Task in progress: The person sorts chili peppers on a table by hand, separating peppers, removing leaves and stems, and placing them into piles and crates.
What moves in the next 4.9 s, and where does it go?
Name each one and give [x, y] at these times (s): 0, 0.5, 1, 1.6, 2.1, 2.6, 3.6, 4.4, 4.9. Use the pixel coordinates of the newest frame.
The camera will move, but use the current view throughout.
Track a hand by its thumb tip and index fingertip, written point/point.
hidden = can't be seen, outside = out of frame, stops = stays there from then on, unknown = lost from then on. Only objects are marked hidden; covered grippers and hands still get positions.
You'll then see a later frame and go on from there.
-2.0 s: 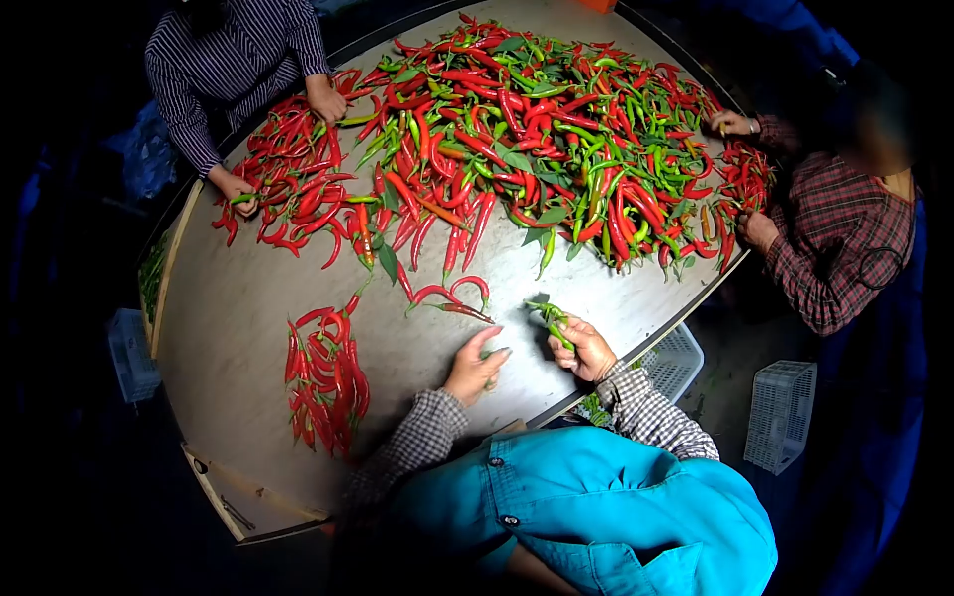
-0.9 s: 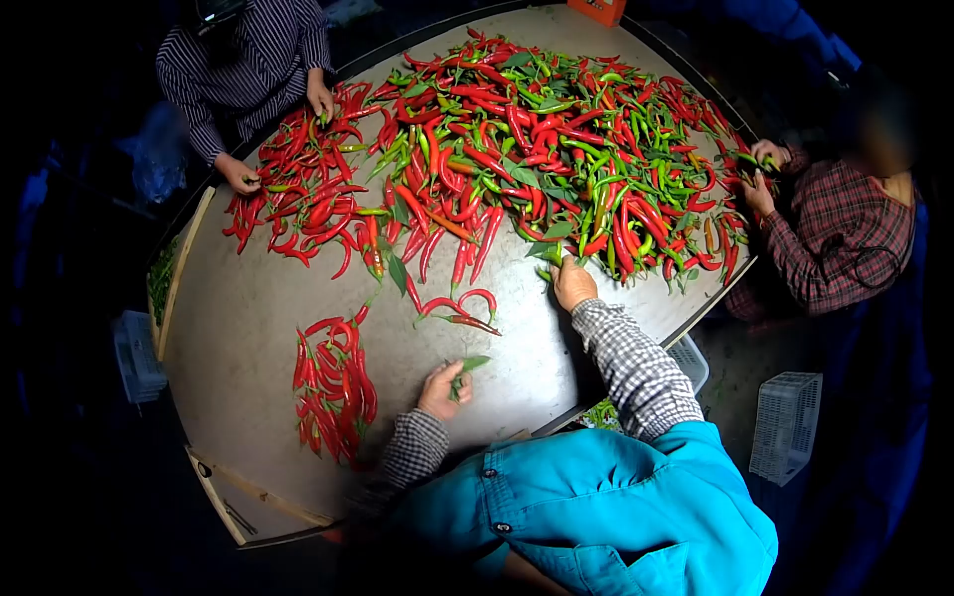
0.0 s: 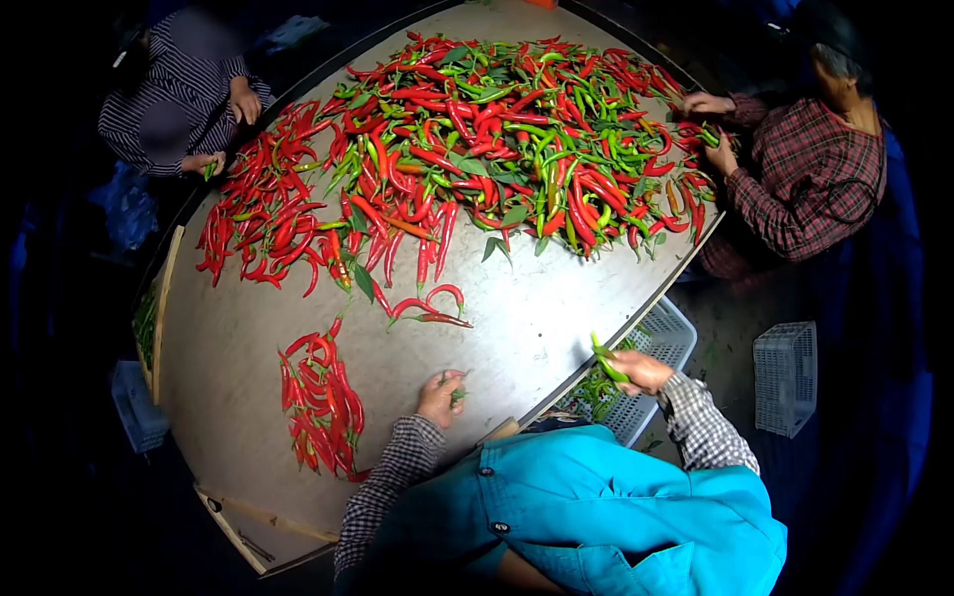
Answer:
bunch of pepper leaves and stems: [455, 393] [452, 395] [454, 378] [374, 347] [378, 332] [384, 313] [385, 357] [413, 365] [447, 378]
handful of green chilies: hidden hidden hidden hidden hidden hidden hidden [430, 251] [424, 298]
thin dark red chili: [443, 319] [443, 319] [443, 319] [443, 319] [443, 319] [414, 311] [440, 386] stops
left hand: [461, 379]/[459, 377] [471, 376]/[457, 382] [459, 356]/[465, 354] [382, 339]/[374, 333] [355, 259]/[347, 253] [371, 312]/[390, 301] [382, 367]/[385, 375] [423, 368]/[412, 357] [445, 392]/[440, 386]
right hand: [607, 360]/[606, 375] [549, 298]/[547, 291] [483, 313]/[486, 315] [495, 299]/[495, 297] [491, 321]/[493, 317] [425, 309]/[429, 307] [395, 276]/[381, 259] [427, 263]/[432, 250] [436, 313]/[434, 308]

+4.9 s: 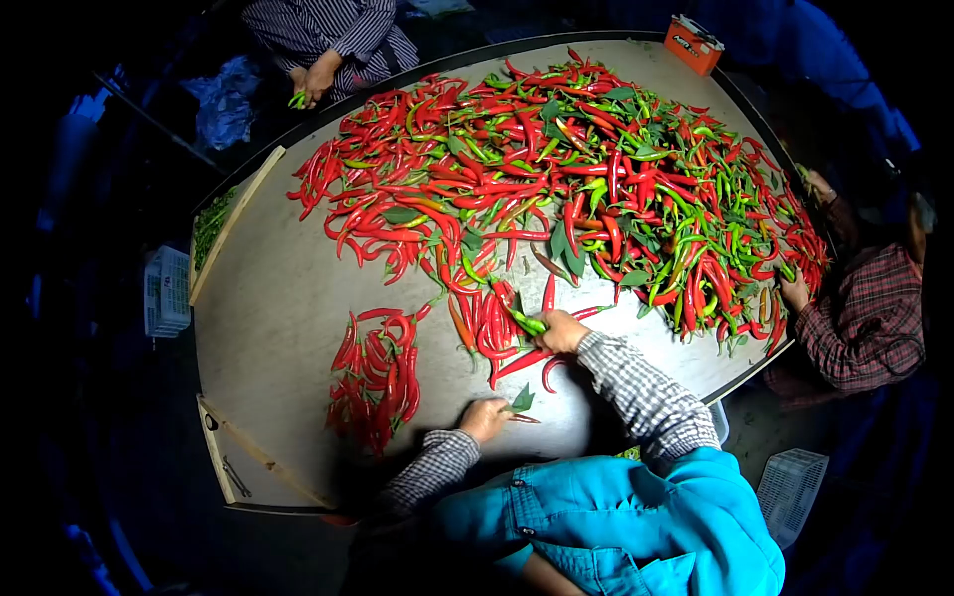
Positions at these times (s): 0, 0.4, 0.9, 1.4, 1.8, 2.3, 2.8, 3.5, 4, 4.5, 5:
bunch of pepper leaves and stems: [517, 402] [518, 322] [548, 302] [543, 242] [555, 235] [529, 336] [493, 321] [511, 316] [568, 368] [579, 376] [588, 357]
handful of green chilies: [526, 320] [569, 263] [555, 347] [634, 281] [646, 279] [657, 331] [633, 266] [663, 346] [606, 388] [648, 381] [638, 404]
left hand: [511, 415]/[507, 408] [512, 330]/[508, 331] [552, 310]/[559, 317] [555, 264]/[541, 257] [550, 242]/[549, 238] [548, 360]/[547, 360] [518, 324]/[517, 333] [525, 322]/[523, 332] [571, 380]/[574, 368] [584, 380]/[586, 373] [595, 371]/[598, 362]
right hand: [534, 339]/[532, 333] [575, 266]/[583, 249] [562, 351]/[562, 337] [641, 292]/[644, 260] [637, 284]/[646, 269] [655, 315]/[656, 319] [646, 273]/[648, 263] [659, 330]/[660, 332] [596, 391]/[595, 387] [645, 368]/[640, 368] [625, 402]/[622, 400]

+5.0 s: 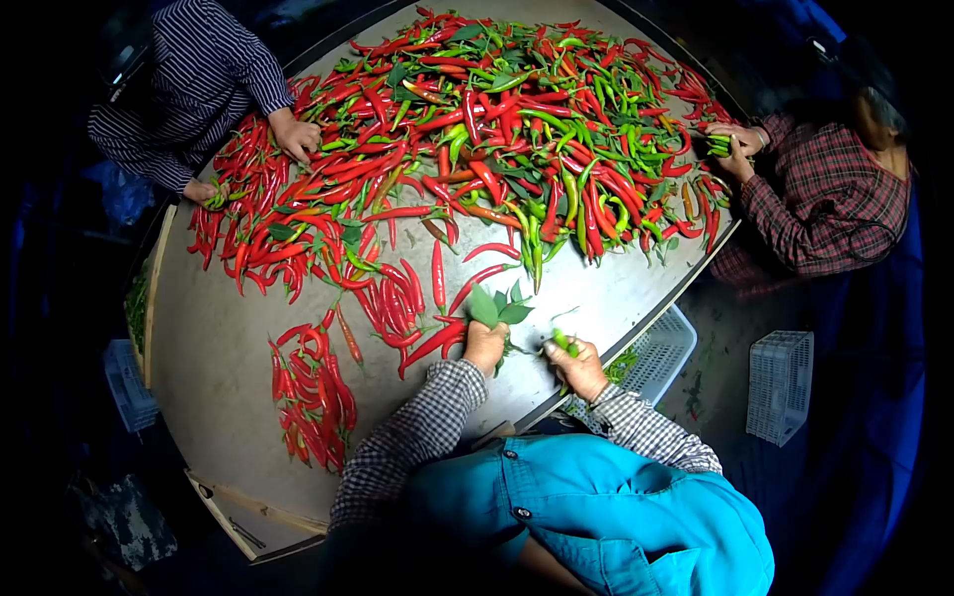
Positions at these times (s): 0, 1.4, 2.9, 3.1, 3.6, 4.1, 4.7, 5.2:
bunch of pepper leaves and stems: [496, 311] [452, 351] [462, 393] [469, 390] [466, 405] [459, 394] [370, 366] [299, 375]
handful of green chilies: [563, 347] [619, 347] hidden hidden hidden hidden hidden hidden
bunch of green and orange chilies: hidden hidden [506, 267] [480, 315] [528, 266] [419, 328] [391, 301] [368, 278]
cluster of red chilies: [391, 301] [391, 301] [391, 301] [391, 301] [391, 301] [374, 313] [282, 318] [282, 318]
left hand: [508, 324]/[509, 314] [467, 357]/[468, 355] [474, 402]/[483, 392] [480, 412]/[489, 389] [471, 406]/[479, 401] [468, 405]/[477, 405] [378, 372]/[366, 349] [314, 362]/[305, 352]
right hand: [547, 349]/[545, 347] [619, 349]/[621, 336] [512, 266]/[505, 256] [482, 322]/[480, 312] [518, 272]/[522, 258] [428, 335]/[416, 305] [351, 272]/[353, 257] [368, 290]/[360, 282]

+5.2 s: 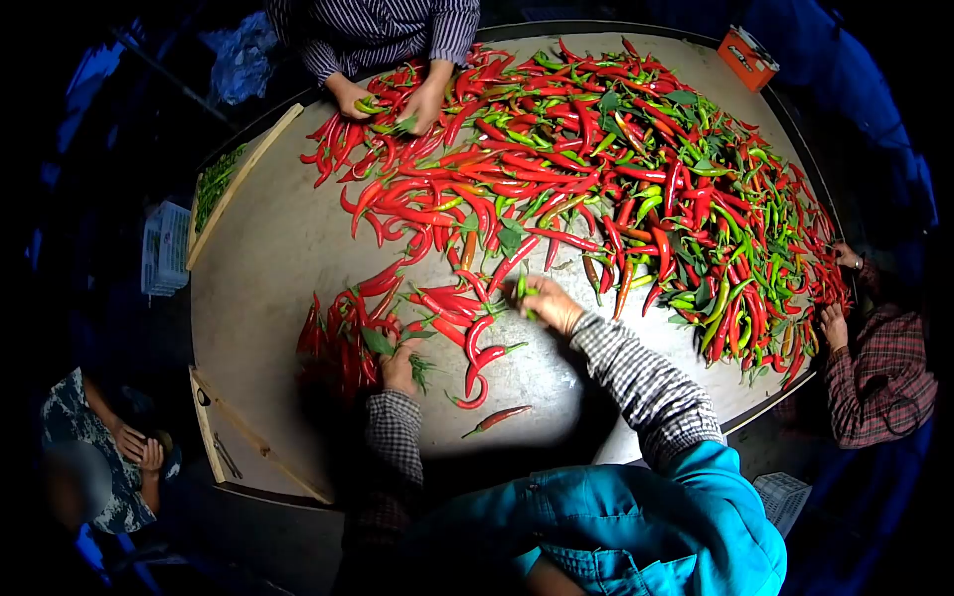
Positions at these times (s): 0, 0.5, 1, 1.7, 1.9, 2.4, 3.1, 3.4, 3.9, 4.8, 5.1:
bunch of pepper leaves and stems: [391, 349] [434, 353] [440, 353] [442, 347] [438, 344] [430, 327] [417, 301] [418, 316] stops
bunch of green and orange chilies: [523, 292] [535, 253] [545, 217] [494, 266] [527, 252] [588, 287] [525, 310] [486, 271] [492, 203] [508, 227] [505, 245]
smooth red chili: hidden hidden [541, 294] [541, 294] [541, 294] [541, 294] [521, 325] stops
left hand: [416, 344]/[405, 328] [449, 348]/[455, 353] [451, 353]/[455, 360] [454, 350]/[456, 356] [452, 347]/[453, 355] [503, 301]/[505, 293] [436, 308]/[441, 314] [431, 320]/[434, 324] stops
right hand: [519, 305]/[511, 291] [519, 262]/[513, 239] [556, 230]/[546, 212] [495, 285]/[510, 273] [518, 261]/[521, 256] [578, 284]/[576, 271] [537, 325]/[527, 306] [490, 284]/[490, 277] [493, 225]/[489, 219] [518, 244]/[521, 230] [509, 267]/[506, 256]

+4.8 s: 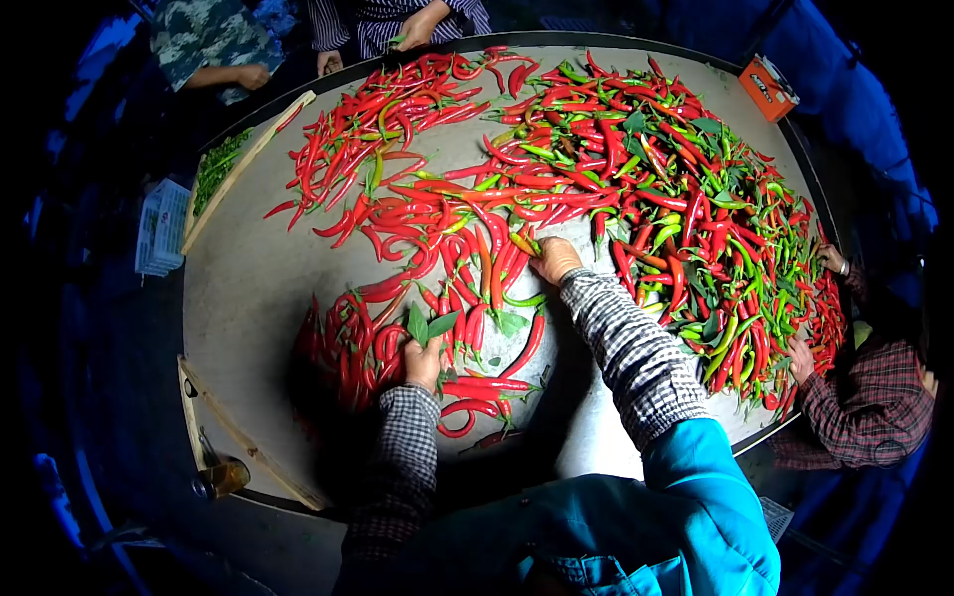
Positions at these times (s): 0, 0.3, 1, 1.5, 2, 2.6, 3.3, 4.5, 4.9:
bunch of pepper leaves and stems: [429, 326] [429, 329] [521, 380] [479, 385] [549, 349] [582, 340] [602, 301] [520, 390] [608, 417]
bunch of green and orange chilies: [523, 243] [522, 264] [540, 364] [510, 307] [583, 365] [636, 380] [670, 434] [568, 376] [617, 428]
left hand: [440, 331]/[443, 334] [440, 333]/[445, 336] [532, 374]/[533, 364] [490, 376]/[492, 373] [570, 354]/[567, 352] [577, 350]/[579, 343] [587, 310]/[587, 290] [536, 391]/[537, 383] [587, 414]/[595, 406]
right hand: [532, 261]/[536, 247] [524, 287]/[522, 275] [538, 383]/[536, 368] [515, 328]/[522, 317] [572, 367]/[573, 362] [626, 379]/[625, 371] [657, 434]/[656, 430] [577, 390]/[582, 381] [619, 436]/[618, 432]

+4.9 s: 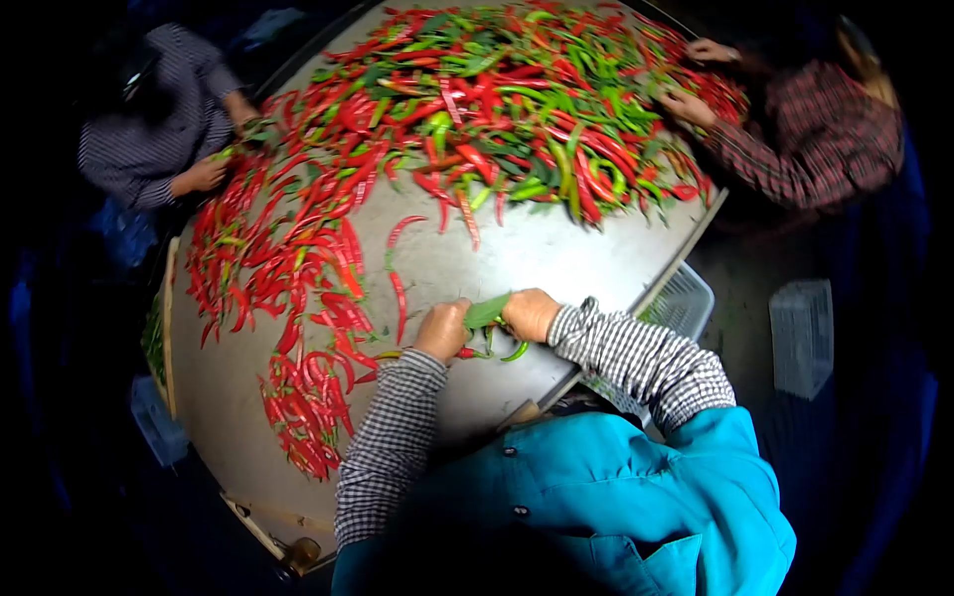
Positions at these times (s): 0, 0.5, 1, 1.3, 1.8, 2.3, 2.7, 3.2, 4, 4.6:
bunch of pepper leaves and stems: [483, 314] [473, 331] [509, 386] [522, 403] [479, 407] [396, 392] [357, 370] [362, 363] stops
bunch of green and orange chilies: [507, 317] [677, 334] hidden hidden hidden hidden hidden hidden hidden hidden
slender red chili: hidden [612, 322] [597, 303] [575, 311] hidden hidden hidden hidden hidden hidden
left hand: [460, 324]/[463, 312] [487, 312]/[483, 326] [522, 403]/[519, 398] [521, 417]/[526, 412] [485, 413]/[496, 409] [380, 366]/[381, 363] [353, 362]/[353, 357] [368, 358]/[359, 358] [364, 359]/[355, 361] [370, 354]/[363, 357]
right hand: [512, 323]/[512, 320] [667, 344]/[664, 336] [665, 307]/[676, 298] [588, 310]/[581, 289] [401, 357]/[388, 331] [362, 379]/[340, 367] [303, 261]/[297, 253] [296, 312]/[299, 305] [316, 300]/[310, 285] [348, 186]/[337, 175]

